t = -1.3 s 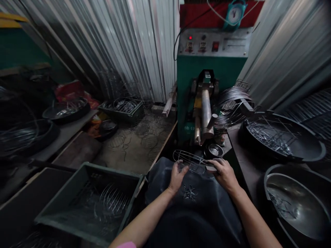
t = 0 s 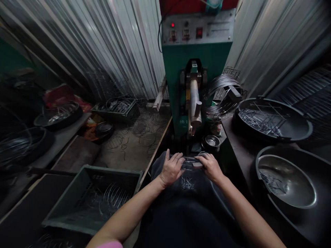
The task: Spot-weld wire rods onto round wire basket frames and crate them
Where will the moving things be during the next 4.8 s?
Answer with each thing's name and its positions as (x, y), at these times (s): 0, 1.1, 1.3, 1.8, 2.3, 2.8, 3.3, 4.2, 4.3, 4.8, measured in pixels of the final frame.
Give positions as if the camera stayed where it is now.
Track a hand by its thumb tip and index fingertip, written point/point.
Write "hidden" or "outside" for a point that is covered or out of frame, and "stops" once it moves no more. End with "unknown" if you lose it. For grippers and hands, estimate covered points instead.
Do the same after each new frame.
round wire basket frame: (188, 163) (189, 162) (189, 162) (191, 159) (192, 144) (192, 144) (195, 143) (188, 140) (188, 139) (187, 143)
small flat metal spacer block: (198, 164) (201, 161) (202, 161) (201, 157) (201, 138) (201, 139) (211, 139) (205, 140) (208, 140) (269, 231)
left hand: (184, 170)/(186, 161) (186, 160)/(187, 159) (187, 160)/(187, 160) (188, 167)/(188, 154) (189, 146)/(190, 136) (187, 145)/(190, 135) (186, 144)/(188, 133) (187, 146)/(181, 143) (185, 146)/(180, 145) (187, 151)/(191, 156)
right hand: (202, 164)/(194, 158) (202, 160)/(196, 155) (201, 160)/(196, 156) (202, 157)/(197, 152) (202, 138)/(199, 135) (201, 139)/(199, 136) (207, 139)/(206, 135) (201, 139)/(202, 137) (205, 138)/(205, 136) (264, 225)/(268, 225)

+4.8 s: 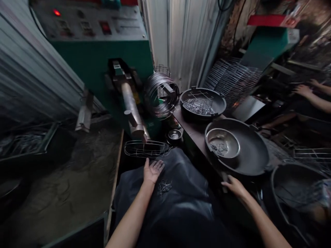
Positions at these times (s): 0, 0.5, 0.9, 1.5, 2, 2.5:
round wire basket frame: (146, 149) (149, 148) (146, 148) (124, 171) (126, 179) (130, 178)
left hand: (148, 158)/(156, 159) (150, 157)/(160, 156) (151, 153)/(161, 153) (106, 211)/(104, 204) (121, 211)/(117, 207) (122, 209)/(117, 203)
right hand: (222, 180)/(224, 179) (219, 172)/(222, 174) (158, 144)/(157, 141) (155, 168)/(156, 165) (152, 180)/(153, 175) (156, 188)/(156, 182)

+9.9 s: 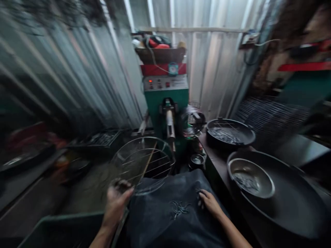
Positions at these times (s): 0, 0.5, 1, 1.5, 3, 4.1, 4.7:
round wire basket frame: (142, 165) (165, 164) (165, 162) (168, 160) (165, 159) (163, 149) (162, 148)
left hand: (133, 187)/(124, 182) (153, 175)/(146, 167) (157, 174)/(150, 168) (162, 173)/(154, 169) (154, 165)/(149, 167) (152, 150)/(147, 154) (152, 150)/(147, 153)
right hand: (198, 192)/(196, 195) (198, 188)/(198, 187) (198, 187)/(198, 186) (198, 187)/(198, 186) (202, 179)/(202, 179) (184, 148)/(183, 147) (172, 155)/(172, 157)

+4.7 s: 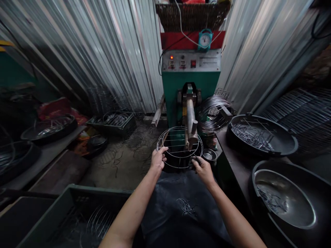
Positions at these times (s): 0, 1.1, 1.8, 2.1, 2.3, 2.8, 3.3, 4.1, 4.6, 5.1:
right hand: (192, 159)/(190, 159) (191, 155)/(190, 155) (199, 154)/(196, 152) (208, 174)/(206, 171) (210, 185)/(209, 183) (212, 185)/(212, 185) (211, 188)/(211, 188) (194, 157)/(193, 156) (191, 160)/(190, 160) (191, 157)/(190, 157)

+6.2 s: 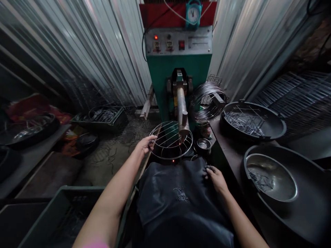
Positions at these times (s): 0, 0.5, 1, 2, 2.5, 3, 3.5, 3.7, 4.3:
right hand: (205, 169)/(204, 168) (192, 151)/(190, 150) (183, 150)/(182, 150) (199, 154)/(197, 152) (205, 173)/(203, 172) (181, 151)/(179, 151) (184, 149)/(182, 149) (183, 147)/(182, 148) (186, 146)/(184, 146)

